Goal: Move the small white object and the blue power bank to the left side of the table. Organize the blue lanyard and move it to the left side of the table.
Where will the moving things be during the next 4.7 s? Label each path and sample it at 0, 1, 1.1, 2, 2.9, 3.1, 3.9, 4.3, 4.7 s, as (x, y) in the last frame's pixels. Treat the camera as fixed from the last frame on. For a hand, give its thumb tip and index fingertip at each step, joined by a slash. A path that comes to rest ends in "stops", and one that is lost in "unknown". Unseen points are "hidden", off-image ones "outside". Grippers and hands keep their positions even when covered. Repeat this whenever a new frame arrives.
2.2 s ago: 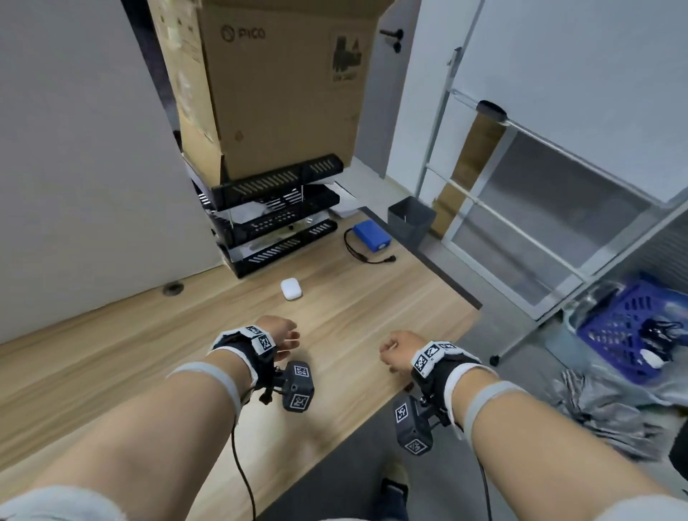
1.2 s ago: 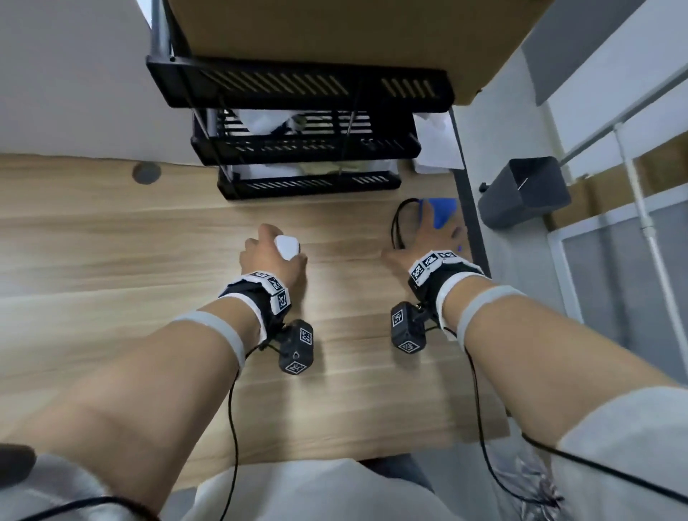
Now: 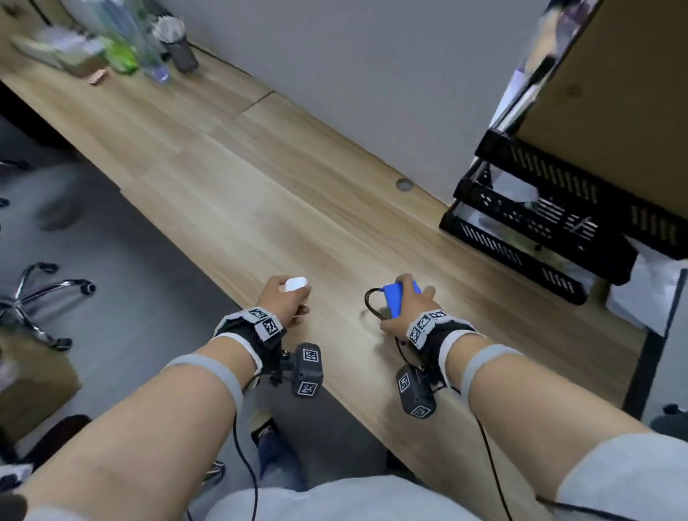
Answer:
white earbud case: (296, 284) (2, 174) outside outside (103, 82) (113, 79) (114, 74) (114, 74) hidden
blue power bank with black cable: (398, 298) (68, 154) (62, 146) (66, 86) (149, 91) stops
left hand: (307, 285)/(295, 278) outside/(5, 172) outside outside (96, 79)/(98, 82) (108, 78)/(108, 76) (96, 71)/(91, 64) (83, 97)/(83, 95) (81, 183)/(84, 185)
right hand: (384, 325)/(396, 291) (45, 167)/(69, 135) (40, 158)/(63, 129) (33, 86)/(67, 72) (125, 88)/(150, 83) (131, 84)/(155, 80) (111, 86)/(136, 92) (77, 138)/(97, 149) (50, 237)/(51, 231)

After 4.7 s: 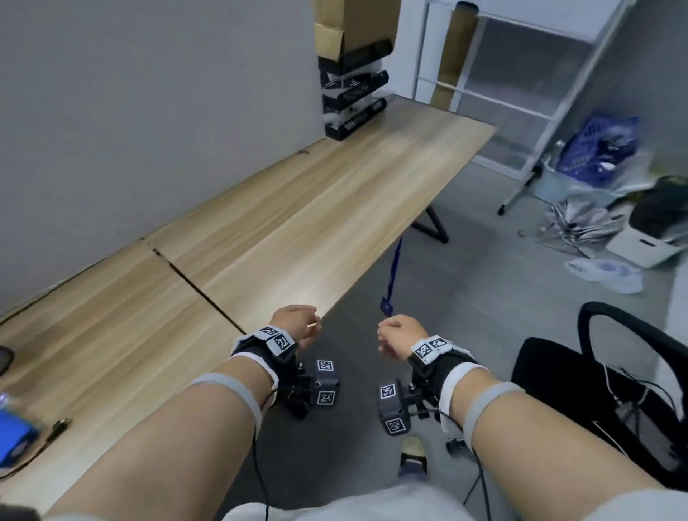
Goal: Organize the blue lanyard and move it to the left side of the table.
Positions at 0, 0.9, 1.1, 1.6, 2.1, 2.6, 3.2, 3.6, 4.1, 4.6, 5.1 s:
blue lanyard with badge holder: (390, 290) (390, 290) (390, 290) (385, 296) (402, 271) (467, 184) (504, 183) (496, 172) (483, 167) (467, 161) (444, 155)
left hand: (313, 316)/(319, 308) (381, 240)/(385, 255) (377, 243)/(385, 246) (372, 251)/(385, 245) (421, 215)/(424, 212) (497, 134)/(503, 136) (543, 102)/(545, 100) (543, 88)/(546, 85) (546, 86)/(547, 81) (543, 82)/(536, 91) (553, 69)/(543, 78)
right hand: (382, 333)/(376, 333) (411, 239)/(409, 237) (400, 237)/(400, 233) (408, 240)/(411, 241) (428, 207)/(432, 208) (535, 110)/(532, 108) (544, 97)/(551, 103) (559, 82)/(560, 89) (539, 81)/(550, 79) (528, 61)/(531, 66) (539, 84)/(547, 89)

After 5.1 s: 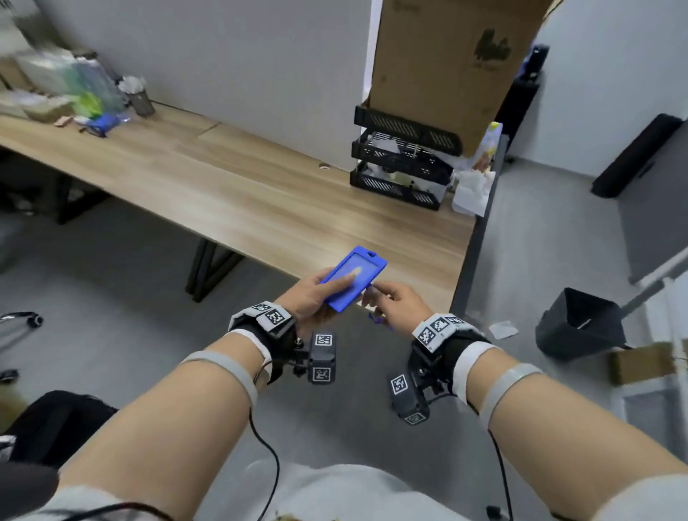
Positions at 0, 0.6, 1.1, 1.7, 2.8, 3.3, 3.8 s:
blue lanyard with badge holder: (354, 278) (181, 262) (88, 192) (64, 167) outside outside (59, 121)
left hand: (354, 275)/(361, 280) (180, 265)/(187, 261) (84, 196)/(80, 192) (58, 170)/(64, 163) outside outside (53, 123)/(54, 124)
right hand: (369, 290)/(363, 305) (196, 252)/(201, 267) (115, 203)/(122, 214) (51, 140)/(68, 147) outside outside (52, 101)/(60, 104)

